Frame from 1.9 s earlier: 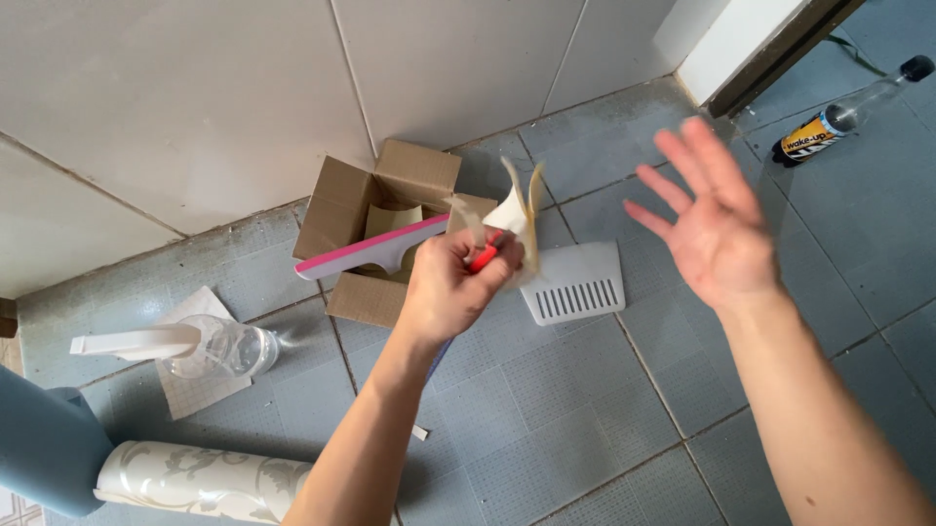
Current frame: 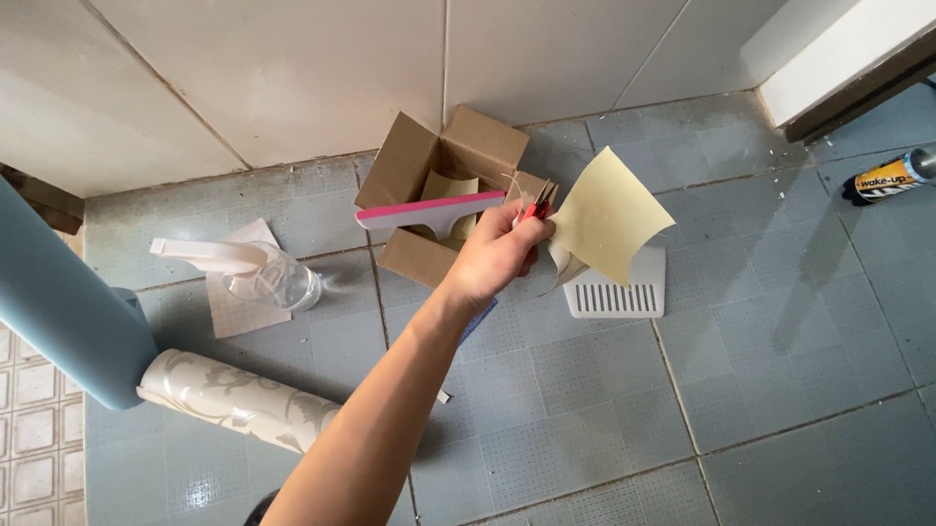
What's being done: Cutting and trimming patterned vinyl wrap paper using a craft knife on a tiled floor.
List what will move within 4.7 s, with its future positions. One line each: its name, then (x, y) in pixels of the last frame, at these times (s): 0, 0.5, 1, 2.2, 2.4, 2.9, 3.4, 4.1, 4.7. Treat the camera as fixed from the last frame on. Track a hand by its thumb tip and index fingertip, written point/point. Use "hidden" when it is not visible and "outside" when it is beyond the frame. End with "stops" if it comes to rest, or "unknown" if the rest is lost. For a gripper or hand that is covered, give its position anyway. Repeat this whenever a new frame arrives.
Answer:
yellow backing paper square: (610, 216) (624, 209) (647, 65) (540, 184) (547, 184) (596, 301) (600, 340) (586, 316) (582, 322)
small patterned vinyl piece: (565, 263) (574, 253) (581, 139) (587, 215) (609, 197) (583, 257) (569, 283) (554, 311) (557, 311)
red thread snips: (537, 207) (554, 190) outside (488, 113) (492, 111) (555, 281) (569, 321) (552, 355) (534, 392)
thin vinyl offcut strip: (515, 187) (533, 170) outside (472, 101) (473, 99) (537, 261) (538, 306) (531, 372) (523, 444)
left hand: (548, 225)/(541, 236) (559, 208)/(552, 221) (563, 74)/(551, 100) (515, 184)/(478, 186) (520, 182)/(490, 188) (568, 322)/(554, 308) (569, 344)/(561, 347) (496, 341)/(486, 326) (536, 395)/(542, 362)
right hand: (890, 248)/(835, 235) (852, 340)/(759, 337) (619, 210)/(515, 222) (558, 205)/(563, 155) (586, 184)/(579, 156) (604, 284)/(590, 253) (618, 326)/(615, 277) (570, 337)/(563, 323) (561, 344)/(555, 321)

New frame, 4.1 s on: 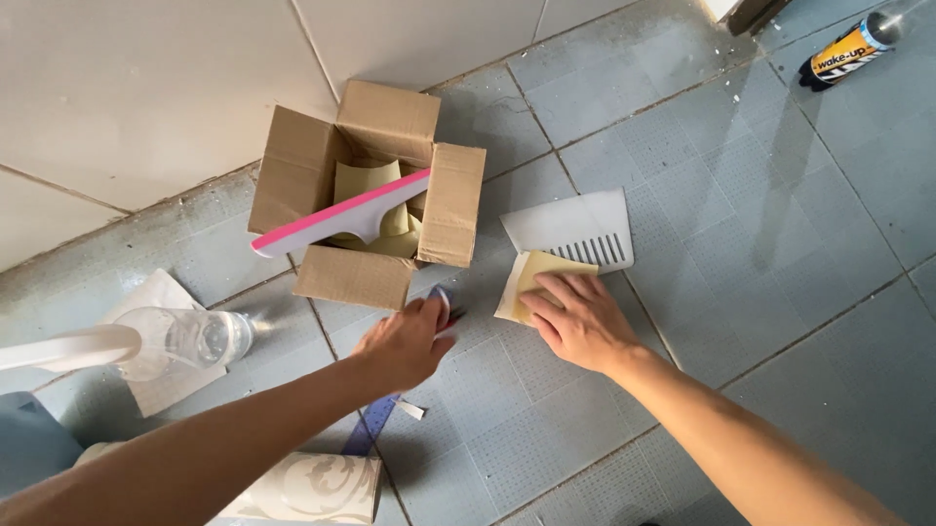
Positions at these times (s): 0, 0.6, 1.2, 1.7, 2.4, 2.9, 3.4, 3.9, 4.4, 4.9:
yellow backing paper square: (546, 286) (541, 295) (543, 296) (548, 296) (552, 301) (541, 305) (548, 291) (610, 288) (608, 249) (589, 227)
small patterned vinyl piece: (510, 289) (514, 289) hidden hidden hidden hidden hidden (581, 246) hidden hidden
red thread snips: (509, 357) (496, 421) stops
open cardboard box: (370, 196) (370, 196) (370, 196) (370, 196) (393, 195) stops
thin vinyl offcut strip: (499, 362) (505, 443) stops
left hand: (452, 340)/(439, 326) (505, 389)/(507, 349) (506, 365)/(521, 313) (494, 375)/(508, 328) (546, 247)/(529, 225) (552, 242)/(547, 254) (543, 319)/(513, 276) (574, 303)/(561, 262) (572, 256)/(549, 220) (542, 218)/(520, 192)
right hand: (533, 313)/(522, 300) (525, 324)/(514, 300) (541, 316)/(530, 290) (547, 313)/(536, 283) (546, 313)/(550, 299) (547, 319)/(538, 288) (547, 322)/(543, 257) (603, 254)/(581, 218) (621, 215)/(610, 185) (624, 194)/(614, 163)

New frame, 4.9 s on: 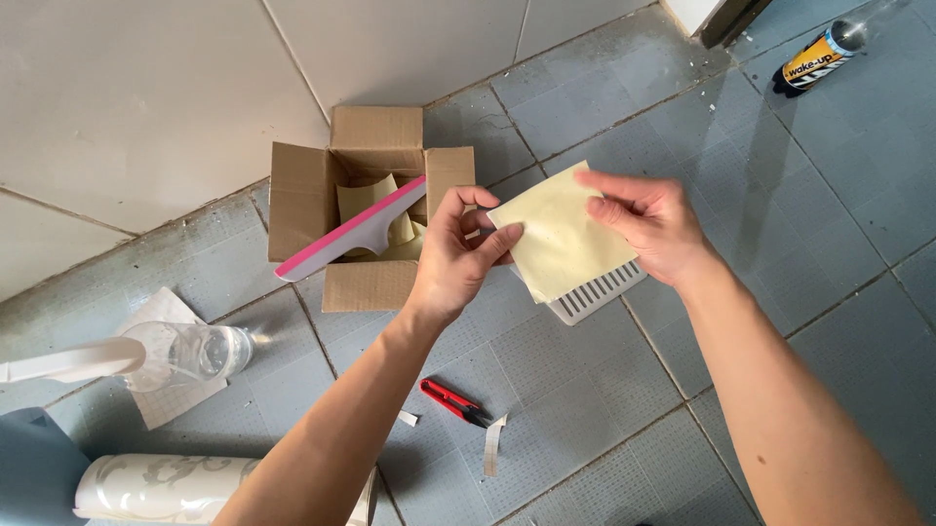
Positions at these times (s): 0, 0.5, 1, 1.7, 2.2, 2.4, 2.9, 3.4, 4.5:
yellow backing paper square: (563, 234) (555, 217) (560, 212) (562, 217) (563, 216) (565, 211) (543, 182) (547, 189) (596, 196)
left hand: (516, 227)/(495, 203) (544, 255)/(533, 205) (538, 252)/(531, 193) (534, 262)/(516, 186) (537, 260)/(512, 171) (540, 258)/(512, 168) (537, 229)/(489, 172) (544, 228)/(497, 185) (441, 411)/(463, 392)
right hand: (596, 202)/(586, 173) (587, 221)/(576, 192) (594, 206)/(582, 190) (595, 211)/(586, 165) (594, 213)/(587, 155) (617, 196)/(605, 143) (560, 199)/(600, 149) (545, 198)/(560, 165) (575, 218)/(604, 177)

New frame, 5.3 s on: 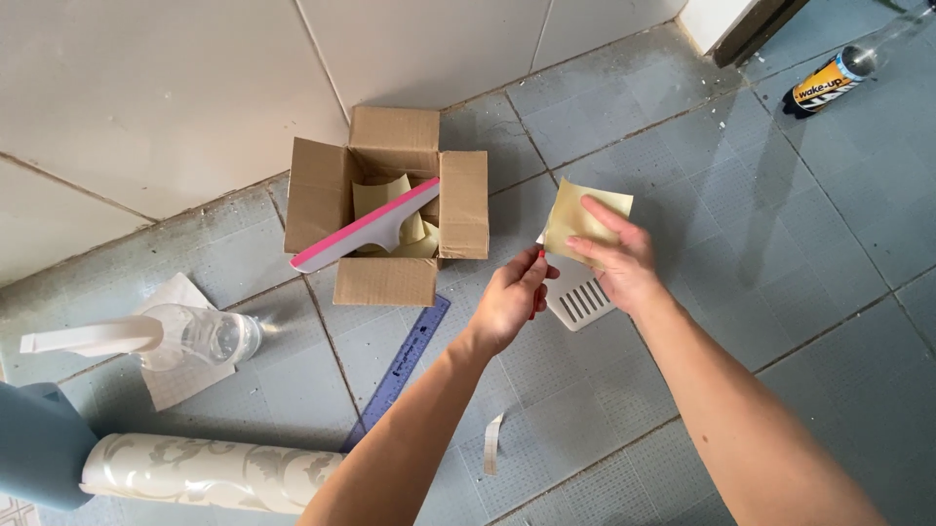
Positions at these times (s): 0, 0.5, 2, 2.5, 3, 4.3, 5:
yellow backing paper square: (585, 222) (553, 251) (529, 293) (595, 245) (608, 226) (611, 235) (611, 235)
red thread snips: (540, 260) (497, 266) hidden (485, 298) (505, 220) (467, 308) (470, 319)
blue plastic ruler: (398, 373) (398, 373) (450, 346) (425, 404) (478, 346) (483, 330) (496, 321)
left hand: (541, 259)/(547, 254) (518, 270)/(520, 284) (441, 348)/(436, 331) (504, 300)/(489, 297) (548, 202)/(520, 214) (491, 332)/(469, 299) (459, 372)/(471, 309)
right hand: (565, 242)/(588, 196) (536, 261)/(556, 228) (531, 313)/(519, 285) (578, 258)/(607, 227) (614, 226)/(625, 212) (532, 299)/(554, 278) (513, 325)/(507, 293)

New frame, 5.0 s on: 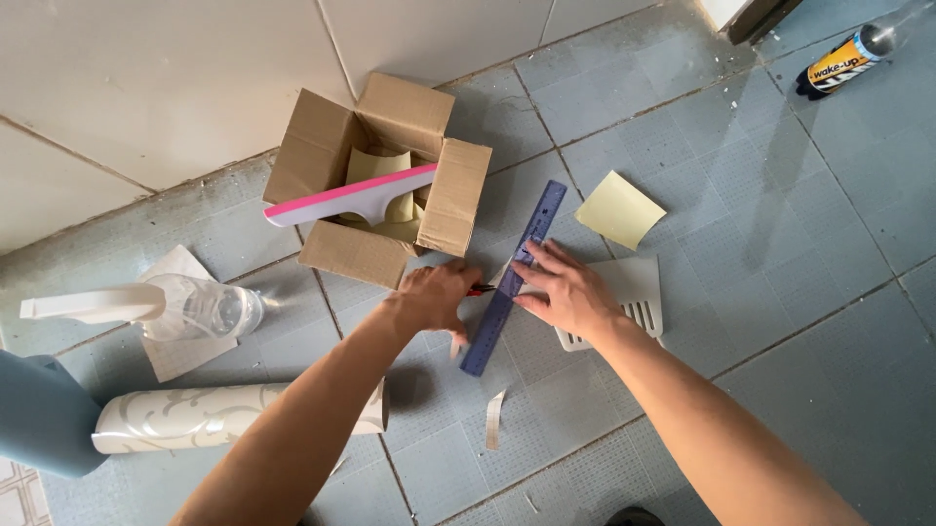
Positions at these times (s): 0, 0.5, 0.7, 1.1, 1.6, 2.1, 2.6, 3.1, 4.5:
red thread snips: (477, 289) (460, 258) (465, 257) (473, 272) (462, 312) (470, 312) (466, 314) (466, 308) (473, 311)
left hand: (462, 346)/(475, 284) (467, 277)/(445, 263) (472, 270)/(457, 269) (466, 286)/(459, 279) (479, 306)/(471, 310) (492, 297)/(481, 304) (483, 286)/(476, 299) (470, 294)/(450, 292) (474, 311)/(479, 308)

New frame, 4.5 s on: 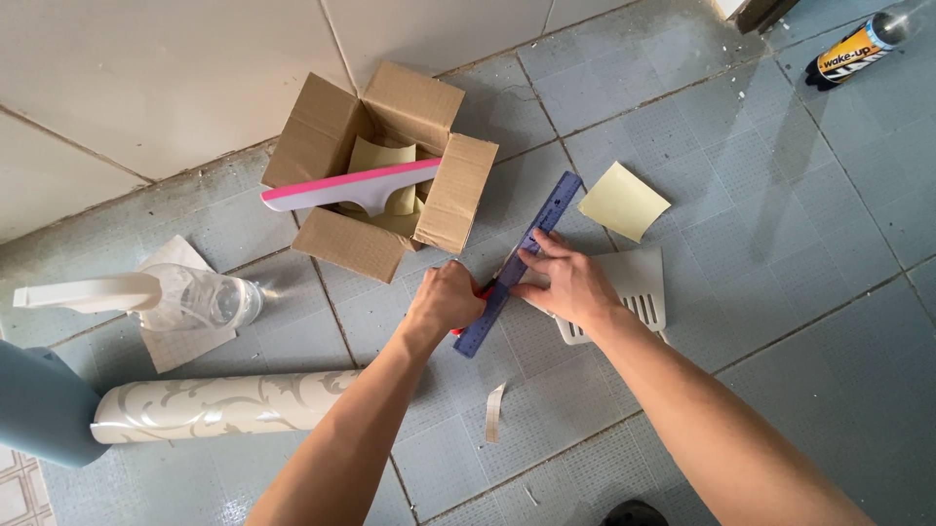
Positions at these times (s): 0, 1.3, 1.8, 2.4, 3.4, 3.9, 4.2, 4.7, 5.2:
small patterned vinyl piece: (532, 278) (556, 244) (577, 220) (570, 223) (540, 248) (551, 251) (551, 249) (549, 252) (553, 245)
red thread snips: (474, 305) (441, 279) hidden hidden (441, 276) stops
blue plastic ruler: (516, 264) (496, 244) (484, 241) (484, 241) (492, 229) (524, 253) stops
left hand: (475, 305)/(480, 302) (485, 301)/(482, 262) (521, 228)/(531, 208) (531, 248)/(525, 218) (481, 301)/(477, 265) (521, 332)/(502, 298) (521, 335)/(505, 303) (504, 289)/(502, 277) (509, 280)/(514, 269)
right hand: (512, 295)/(520, 254) (540, 269)/(561, 251) (562, 254)/(558, 224) (557, 262)/(558, 234) (534, 274)/(538, 234) (545, 269)/(532, 232) (536, 280)/(528, 254) (531, 292)/(530, 252) (527, 292)/(531, 254)

